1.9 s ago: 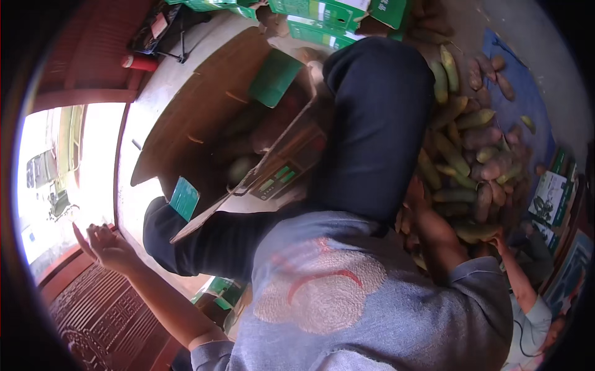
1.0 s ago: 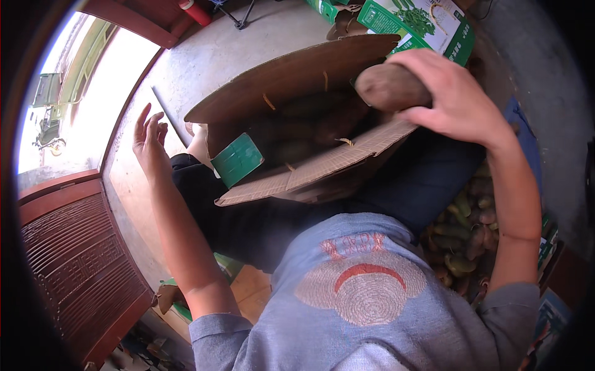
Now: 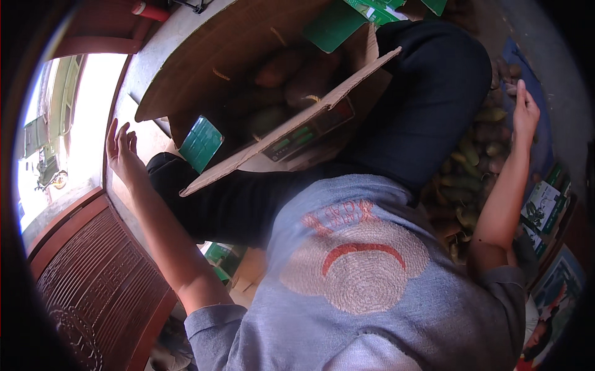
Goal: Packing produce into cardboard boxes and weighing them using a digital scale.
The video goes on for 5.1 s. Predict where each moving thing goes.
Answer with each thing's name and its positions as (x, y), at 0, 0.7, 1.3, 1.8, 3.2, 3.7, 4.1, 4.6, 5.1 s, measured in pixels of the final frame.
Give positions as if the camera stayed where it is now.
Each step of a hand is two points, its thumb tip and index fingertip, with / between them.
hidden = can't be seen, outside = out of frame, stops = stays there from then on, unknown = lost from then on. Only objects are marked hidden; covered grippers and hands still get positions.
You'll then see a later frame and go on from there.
green and white cardboard produce box: (265, 93) (265, 93) (262, 74) (275, 82) (153, 271) (148, 269) stops
green and white cardboard produce box: (400, 5) (400, 5) (400, 5) (400, 5) (400, 5) (400, 5) (400, 5) (400, 5) outside
left hand: (122, 130)/(117, 120) (95, 102)/(89, 85) (171, 73)/(169, 63) (190, 55)/(184, 59) (149, 279)/(151, 278) (125, 263)/(114, 251) (118, 168)/(112, 154) (174, 73)/(173, 43) (191, 62)/(190, 36)
right hand: (518, 80)/(514, 84) (448, 39)/outside (376, 86)/(377, 82) (359, 68)/(357, 71) (137, 242)/(129, 245) (449, 6)/outside (442, 65)/(446, 60) (408, 3)/(404, 3) outside

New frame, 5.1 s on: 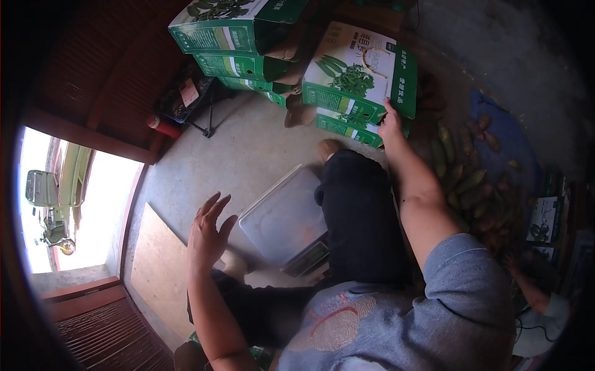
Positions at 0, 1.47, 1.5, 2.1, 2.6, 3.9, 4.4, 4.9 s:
green and white cardboard produce box: (358, 74) (253, 214) (252, 216) (274, 227) (279, 228) (286, 232) stops
left hand: (232, 218)/(227, 196) (179, 236)/(179, 230) (182, 239)/(182, 233) (201, 247)/(202, 244) (201, 250)/(202, 246) (166, 267)/(156, 246) (157, 255)/(152, 238) (202, 236)/(198, 212)
right hand: (384, 97)/(384, 98) (342, 178)/(318, 167) (343, 186)/(321, 175) (365, 199)/(354, 200) (379, 179)/(367, 172) (432, 244)/(433, 230) (430, 234)/(439, 221) (519, 119)/(511, 117)

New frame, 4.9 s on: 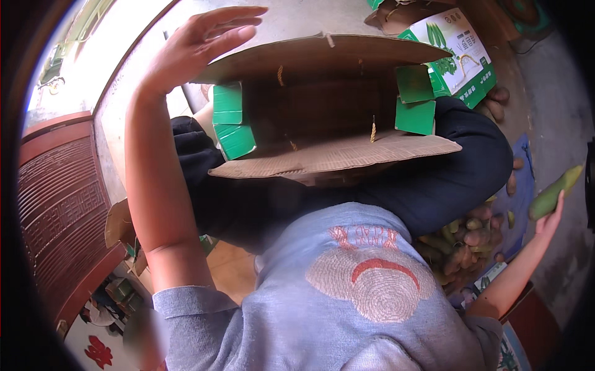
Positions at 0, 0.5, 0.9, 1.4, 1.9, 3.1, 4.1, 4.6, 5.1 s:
green and white cardboard produce box: (325, 111) (325, 111) (329, 129) (335, 111) (335, 111) (335, 111) (335, 111) (335, 111) (320, 113)
green ear of corn in husk: (554, 194) (335, 117) hidden hidden hidden hidden hidden hidden hidden
large oval brown sweet potato: hidden hidden hidden hidden hidden hidden hidden (528, 192) (347, 99)
left hand: (246, 36)/(257, 12) (274, 72)/(278, 41) (270, 70)/(276, 64) (273, 65)/(282, 45) (144, 35)/(170, 24) (152, 104)/(157, 94) (152, 99)/(158, 88) (212, 31)/(221, 8) (269, 58)/(267, 50)
right hand: (562, 193)/(557, 185) (369, 135)/(368, 94) (312, 130)/(301, 110) (309, 118)/(296, 103) (525, 182)/(528, 168) (381, 231)/(389, 214) (394, 234)/(402, 214) (528, 199)/(543, 201) (362, 127)/(366, 62)

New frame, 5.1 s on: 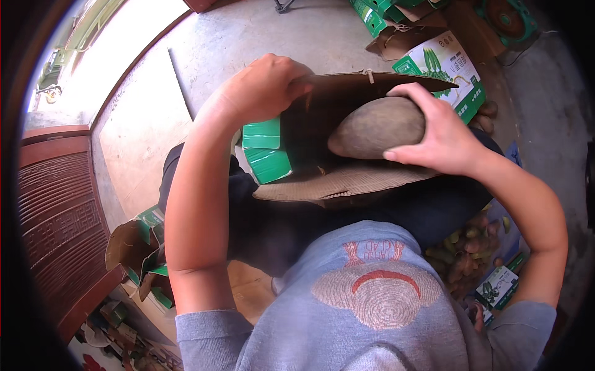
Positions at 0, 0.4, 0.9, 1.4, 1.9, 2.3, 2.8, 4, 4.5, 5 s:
green and white cardboard produce box: (339, 139) (342, 152) (346, 154) (349, 153) (346, 131) (346, 131) (346, 131) (346, 131) (346, 131) (346, 146)
plump brown sweet potato: hidden hidden hidden hidden hidden hidden hidden (505, 209) (458, 103) hidden
left hand: (306, 87)/(301, 79) (304, 93)/(298, 95) (303, 92)/(296, 96) (304, 91)/(299, 90) (278, 68)/(289, 49) (179, 94)/(172, 74) (165, 105)/(161, 94) (164, 56)/(166, 44) (304, 83)/(303, 63) (296, 98)/(299, 91)
right hand: (394, 152)/(393, 96) (309, 125)/(318, 106) unknown

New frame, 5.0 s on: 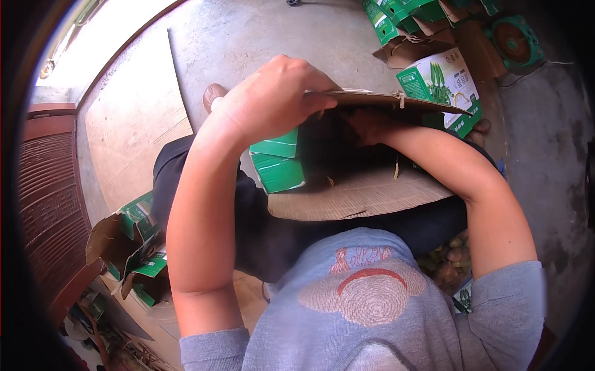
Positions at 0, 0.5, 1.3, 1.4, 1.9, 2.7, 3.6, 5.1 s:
green and white cardboard produce box: (353, 153) (351, 150) (364, 138) stops
long reddish sweet potato: hidden hidden (417, 244) (414, 242) (408, 238) (397, 242) (537, 191) hidden
left hand: (324, 100)/(326, 93) (319, 97)/(321, 83) (166, 74)/(171, 63) (166, 78)/(171, 67) (159, 96)/(163, 85) (157, 98)/(163, 87) (345, 45)/(339, 28) (252, 21)/outside
right hand: (359, 139)/(341, 111) (405, 154)/(393, 125) (416, 254)/(422, 248) (413, 256)/(419, 249) (414, 244)/(426, 244) (396, 254)/(410, 243) (535, 201)/(536, 186) (489, 218)/(493, 212)

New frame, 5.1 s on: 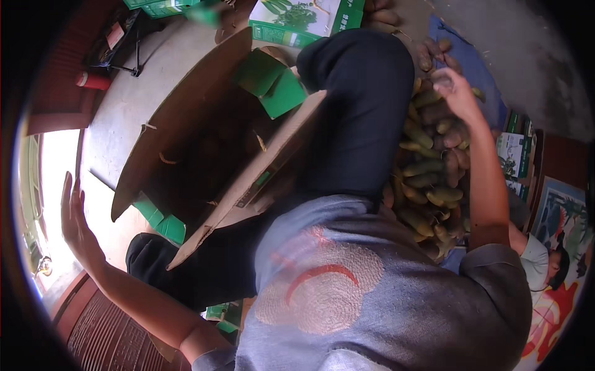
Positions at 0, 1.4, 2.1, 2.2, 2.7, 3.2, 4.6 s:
green and white cardboard produce box: (218, 148) (218, 148) (218, 148) (218, 148) (218, 148) (227, 152) (192, 145)
long green ear of corn in husk: (416, 133) (416, 133) (402, 122) (402, 127) outside (160, 204) hidden
left hand: (73, 198)/(69, 176) (94, 243)/(93, 235) (90, 244)/(87, 233) (88, 243)/(85, 232) (95, 169)/(101, 151) (135, 176)/(132, 168) (85, 227)/(89, 214)
right hand: (436, 86)/(435, 76) (404, 157)/(415, 143) (389, 136)/(384, 139) (400, 125)/(392, 128) (475, 28)/outside (229, 163)/(213, 139) (415, 168)/(416, 163)

